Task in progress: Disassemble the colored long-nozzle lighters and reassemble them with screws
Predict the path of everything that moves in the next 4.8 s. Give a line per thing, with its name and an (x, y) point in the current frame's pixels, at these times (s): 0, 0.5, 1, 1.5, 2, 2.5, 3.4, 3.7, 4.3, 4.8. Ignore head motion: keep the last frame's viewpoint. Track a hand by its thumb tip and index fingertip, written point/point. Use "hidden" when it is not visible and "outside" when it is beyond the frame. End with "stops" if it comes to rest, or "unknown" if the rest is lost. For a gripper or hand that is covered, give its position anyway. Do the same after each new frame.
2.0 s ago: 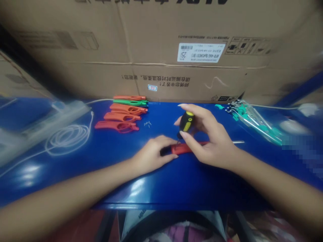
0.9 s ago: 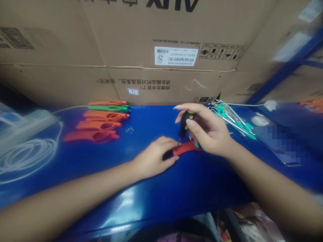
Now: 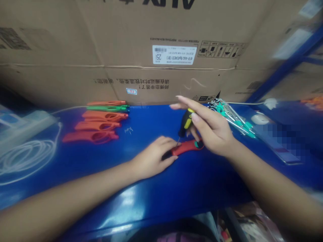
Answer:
black and yellow screwdriver: (185, 123) (187, 129) (184, 129) (185, 128) (187, 131) (187, 127) (187, 128) (186, 130) stops
right hand: (189, 119)/(176, 104) (183, 129)/(176, 119) (188, 126)/(174, 117) (186, 127)/(175, 118) (191, 126)/(177, 120) (187, 128)/(177, 122) (192, 125)/(175, 111) (186, 128)/(174, 115) (185, 132)/(176, 126) (189, 124)/(178, 118)

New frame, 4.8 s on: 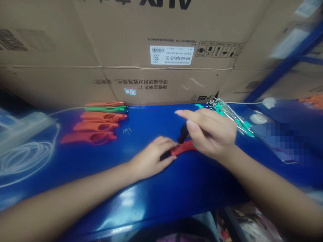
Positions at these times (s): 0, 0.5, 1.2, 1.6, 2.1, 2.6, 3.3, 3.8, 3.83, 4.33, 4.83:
black and yellow screwdriver: (184, 132) (178, 132) (184, 130) (185, 129) (185, 128) (183, 131) (181, 129) (212, 101) (212, 101) (204, 114) (204, 113)
red long-nozzle lighter with teal trigger: (185, 147) (182, 148) (185, 147) (185, 146) (184, 146) (184, 147) (177, 148) (161, 113) (160, 112) (157, 106) (157, 105)
left hand: (177, 157)/(183, 147) (176, 156)/(180, 149) (176, 157)/(181, 148) (177, 158)/(181, 148) (176, 157)/(181, 148) (177, 157)/(181, 147) (174, 154)/(177, 150) (150, 116)/(154, 113) (149, 115)/(153, 111) (148, 110)/(148, 107) (146, 109)/(146, 103)
right hand: (187, 124)/(176, 118) (185, 130)/(167, 120) (190, 127)/(172, 115) (189, 121)/(175, 113) (181, 132)/(174, 120) (182, 135)/(170, 121) (175, 136)/(181, 128) (210, 101)/(210, 100) (210, 103)/(209, 101) (213, 127)/(205, 123) (208, 123)/(205, 120)

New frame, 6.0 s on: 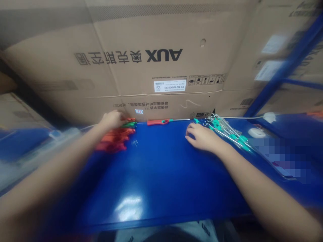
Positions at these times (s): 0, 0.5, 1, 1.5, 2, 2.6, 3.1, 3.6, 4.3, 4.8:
orange lighter shell half: (126, 119) (137, 117) (175, 158) (163, 150) (161, 152) (163, 152) (163, 151) (161, 150) (158, 149) (158, 149)
orange lighter shell half: (126, 120) (137, 118) (174, 160) (162, 152) (158, 154) (164, 150) (162, 161) stops
left hand: (129, 122)/(125, 123) (136, 120)/(134, 120) (172, 165)/(172, 163) (157, 158)/(161, 147) (160, 163)/(160, 151) (157, 158)/(157, 153) (156, 157)/(159, 154) (156, 159)/(159, 158) (152, 157)/(152, 163) (153, 160)/(157, 164)
right hand: (187, 137)/(188, 137) (184, 135)/(182, 133) (176, 163)/(179, 163) (173, 163)/(182, 157) (174, 158)/(177, 155) (181, 144)/(185, 149) (174, 159)/(177, 156) (175, 155)/(174, 154) (220, 136)/(222, 133) unknown

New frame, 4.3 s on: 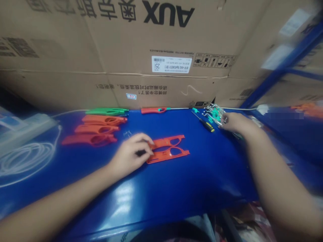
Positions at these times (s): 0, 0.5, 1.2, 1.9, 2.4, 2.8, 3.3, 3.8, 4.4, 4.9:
orange lighter shell half: (168, 155) (168, 155) (168, 155) (168, 155) (168, 155) (161, 153) stops
metal lighter nozzle with wires and teal tip: hidden hidden (185, 128) (181, 142) (181, 152) (181, 155) stops
left hand: (150, 150)/(151, 157) (152, 154)/(156, 158) (150, 160)/(157, 150) (152, 147)/(156, 143) (155, 152)/(157, 150) (154, 155)/(160, 151) stops

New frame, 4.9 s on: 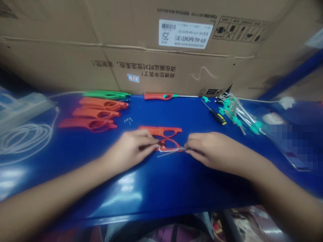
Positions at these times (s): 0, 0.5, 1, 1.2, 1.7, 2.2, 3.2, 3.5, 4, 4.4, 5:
metal lighter nozzle with wires and teal tip: (185, 148) (185, 149) (185, 149) (186, 149) (171, 150) (171, 150) (173, 150) (172, 149) (175, 149) (170, 151) (171, 151)
left hand: (157, 145)/(161, 143) (157, 147)/(161, 146) (157, 146)/(162, 145) (158, 146)/(162, 144) (159, 145)/(164, 143) (161, 147)/(164, 144) (156, 151)/(159, 149) (157, 153)/(161, 148) (159, 152)/(163, 149) (157, 154)/(162, 150) (156, 153)/(168, 148)
right hand: (191, 150)/(193, 155) (189, 148)/(192, 154) (189, 148)/(193, 153) (189, 149)/(192, 152) (175, 155)/(176, 153) (174, 153)/(177, 153) (173, 151)/(168, 146) (174, 150)/(169, 147) (173, 153)/(169, 148) (174, 155)/(173, 156) (179, 157)/(171, 155)

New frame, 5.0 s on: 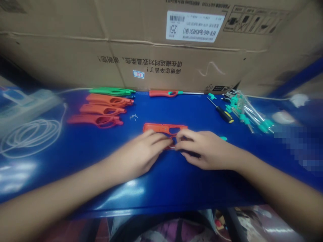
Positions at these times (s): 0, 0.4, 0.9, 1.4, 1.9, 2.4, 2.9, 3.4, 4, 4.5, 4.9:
right hand: (186, 154)/(177, 152) (186, 154)/(181, 154) (185, 147)/(190, 149) (184, 145)/(190, 148) (185, 144)/(180, 148) (185, 145)/(179, 148) (185, 146)/(180, 149) (187, 145)/(183, 149) (185, 145)/(180, 148) stops

